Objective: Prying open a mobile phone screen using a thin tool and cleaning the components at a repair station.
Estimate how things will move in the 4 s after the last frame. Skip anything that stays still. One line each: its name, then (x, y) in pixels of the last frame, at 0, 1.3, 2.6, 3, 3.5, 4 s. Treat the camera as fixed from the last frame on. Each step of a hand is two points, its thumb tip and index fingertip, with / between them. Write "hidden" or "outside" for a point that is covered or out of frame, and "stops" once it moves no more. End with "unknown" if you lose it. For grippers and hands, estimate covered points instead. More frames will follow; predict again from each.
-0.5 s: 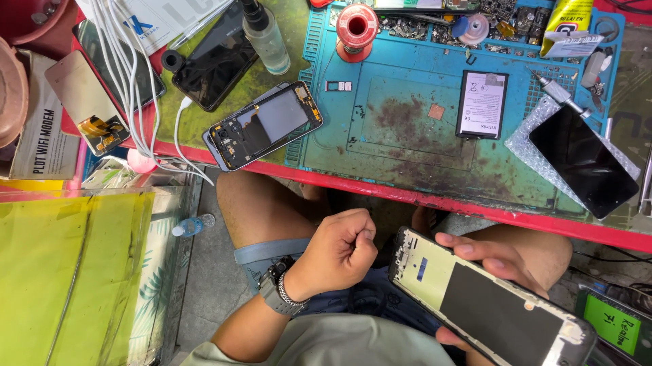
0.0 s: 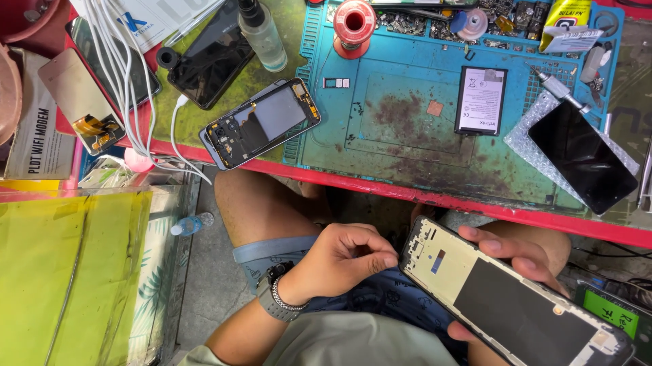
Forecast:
phone midframe with black pad: (512, 300) (547, 283) (529, 265) (529, 262) (468, 279) (446, 294)
left hand: (394, 259)/(395, 261) (375, 231)/(366, 245) (397, 246)/(393, 241) (402, 253)/(387, 254) (400, 223)/(416, 205) (385, 207)/(389, 226)
right hand: (456, 335)/(524, 264) (485, 297)/(552, 216) (543, 335)/(523, 212) (543, 328)/(511, 210) (491, 284)/(389, 242) (429, 249)/(343, 268)

